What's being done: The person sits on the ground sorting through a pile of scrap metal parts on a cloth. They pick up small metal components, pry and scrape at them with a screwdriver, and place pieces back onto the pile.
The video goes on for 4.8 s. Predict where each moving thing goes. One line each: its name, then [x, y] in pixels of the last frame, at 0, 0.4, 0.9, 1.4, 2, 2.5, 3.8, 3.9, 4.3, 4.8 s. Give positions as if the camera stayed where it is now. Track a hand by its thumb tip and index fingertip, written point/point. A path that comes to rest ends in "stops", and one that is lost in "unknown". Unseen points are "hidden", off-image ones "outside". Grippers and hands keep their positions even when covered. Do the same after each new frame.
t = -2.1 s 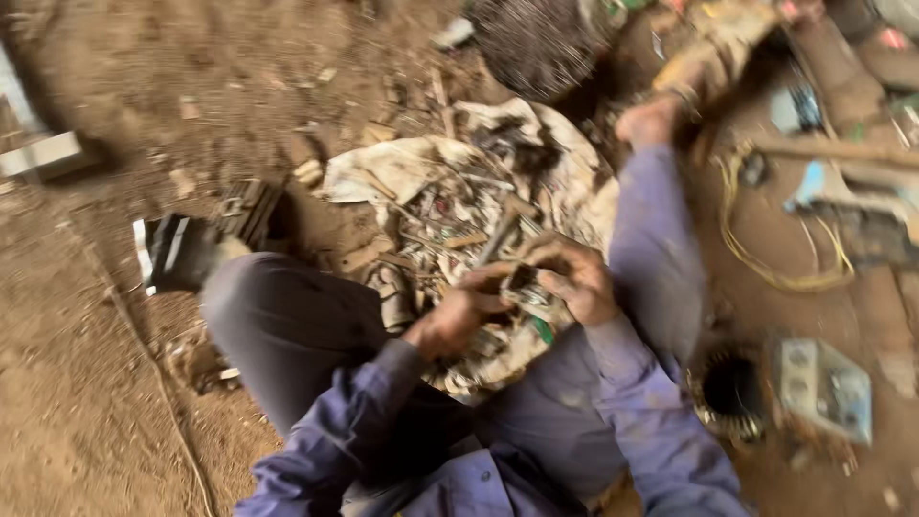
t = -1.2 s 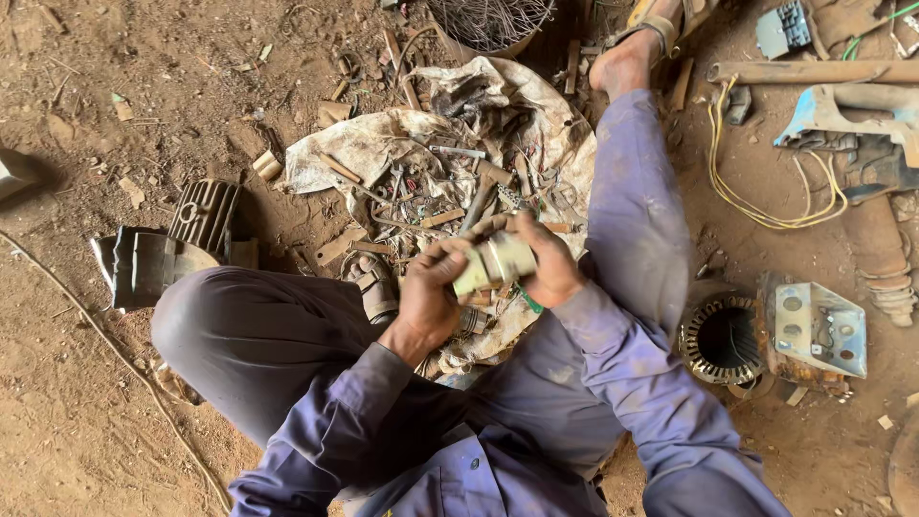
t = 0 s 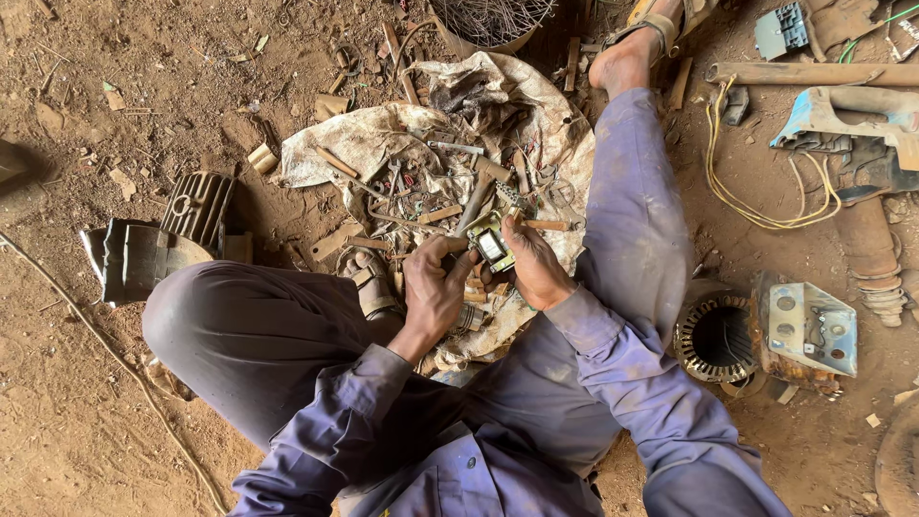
small metal motor assembly: [491, 247] [491, 247] [495, 247] [496, 266] [475, 260] stops
left hand: [476, 252]/[467, 248] [475, 255]/[468, 247] [477, 256]/[454, 221] [488, 259]/[488, 226] [450, 227]/[458, 240] [444, 225]/[456, 226] [438, 230]/[445, 230] [438, 233]/[444, 234] [437, 232]/[468, 240] [444, 234]/[473, 244]
right hand: [512, 219]/[491, 233] [516, 218]/[487, 232] [518, 216]/[484, 231] [518, 225]/[477, 259] [496, 247]/[496, 270] [492, 251]/[487, 270] [509, 239]/[492, 260] [510, 238]/[493, 258] [504, 242]/[493, 259] [488, 273]/[483, 241]

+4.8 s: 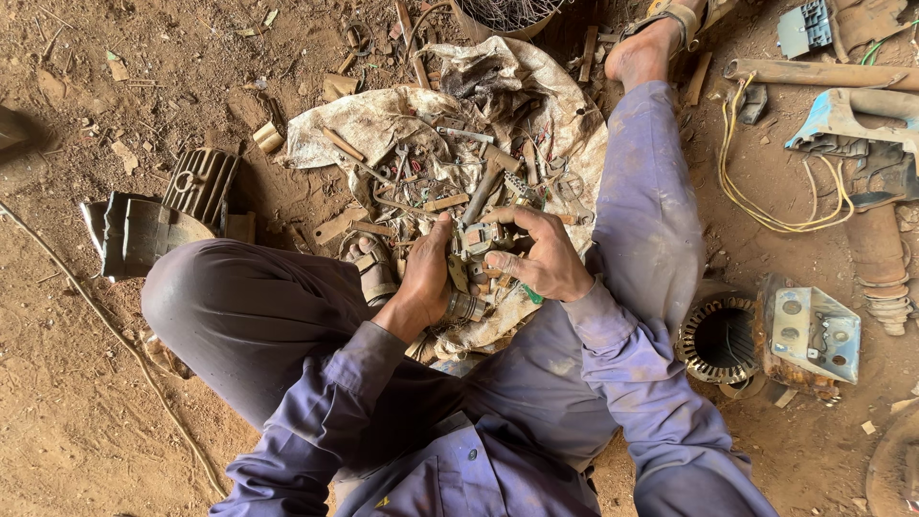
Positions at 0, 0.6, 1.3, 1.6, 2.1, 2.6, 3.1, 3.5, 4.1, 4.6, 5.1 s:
small metal motor assembly: [477, 243] [485, 248] [508, 243] [508, 245] [505, 244] [469, 235] [441, 222] [389, 192] [350, 206] [373, 207] [370, 212]
green-handled screwdriver: [528, 290] [528, 290] [528, 290] [528, 290] [528, 290] [528, 290] [501, 291] [486, 292] [541, 345] [443, 335] [452, 345]
left hand: [442, 214]/[473, 229] [450, 220]/[472, 249] [491, 240]/[494, 234] [495, 253]/[494, 237] [485, 248]/[484, 244] [447, 234]/[449, 207] [410, 203]/[424, 188] [369, 182]/[377, 164] [344, 176]/[363, 172] [378, 180]/[386, 172] [383, 193]/[390, 184]
right hand: [487, 258]/[484, 223] [498, 251]/[491, 228] [519, 239]/[511, 227] [514, 242]/[511, 222] [509, 248]/[520, 231] [523, 227]/[503, 230] outside/[614, 12] [467, 262]/[489, 246] [562, 346]/[551, 300] [506, 372]/[501, 325] [521, 366]/[493, 333]

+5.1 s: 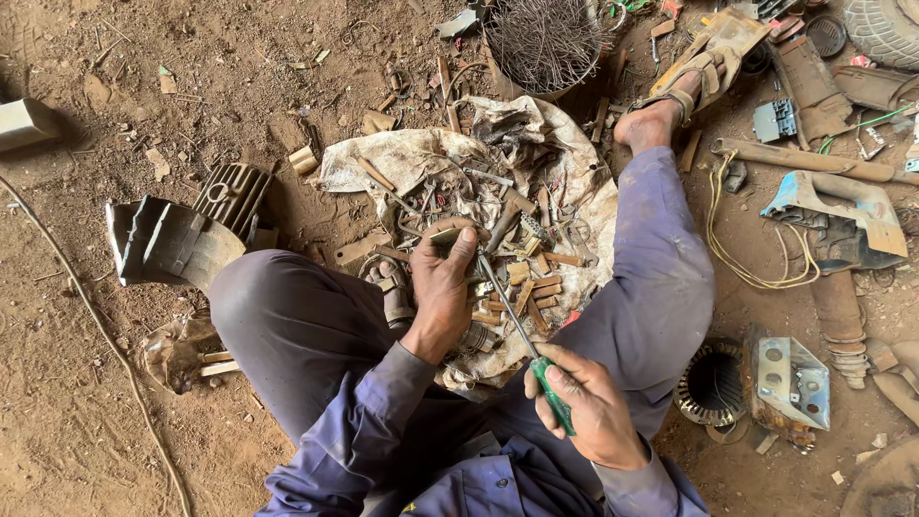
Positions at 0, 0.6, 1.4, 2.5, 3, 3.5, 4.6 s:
small metal motor assembly: [454, 247] [457, 248] [459, 248] [472, 256] stops
green-handled screwdriver: [528, 345] [529, 347] [528, 348] [547, 338] [541, 330] [532, 337] [545, 331]
left hand: [467, 234]/[470, 228] [472, 236]/[472, 225] [478, 237]/[478, 227] [486, 243]/[484, 237] [474, 240]/[473, 229] stops
right hand: [555, 372]/[531, 346] [560, 368]/[529, 357] [559, 377]/[533, 359] [557, 373]/[557, 344] [545, 361]/[555, 334] [545, 364]/[534, 343] [549, 363]/[564, 341]

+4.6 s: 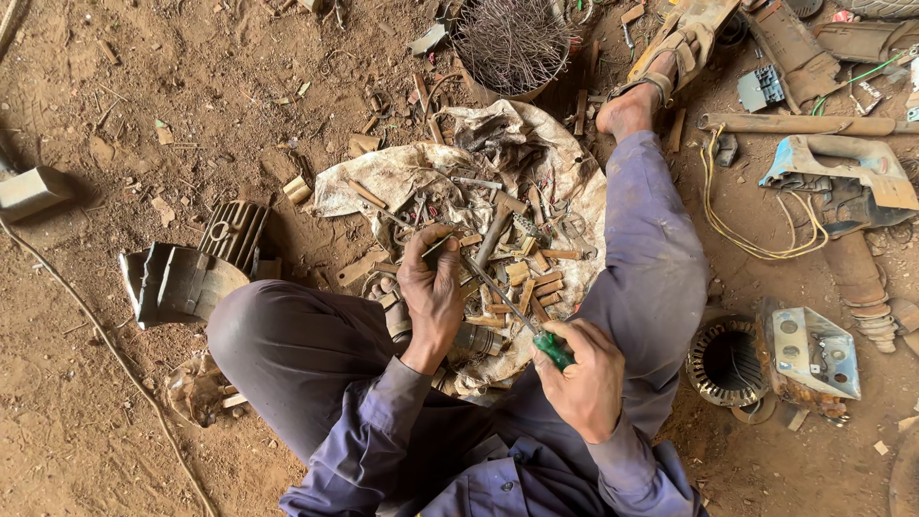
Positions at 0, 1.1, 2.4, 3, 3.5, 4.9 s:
green-handled screwdriver: [523, 317] [539, 303] [530, 315] stops
right hand: [534, 348]/[547, 326] [565, 325]/[562, 307] [556, 340]/[546, 328] [556, 340]/[545, 330] [555, 337]/[540, 330] [545, 336]/[553, 320]

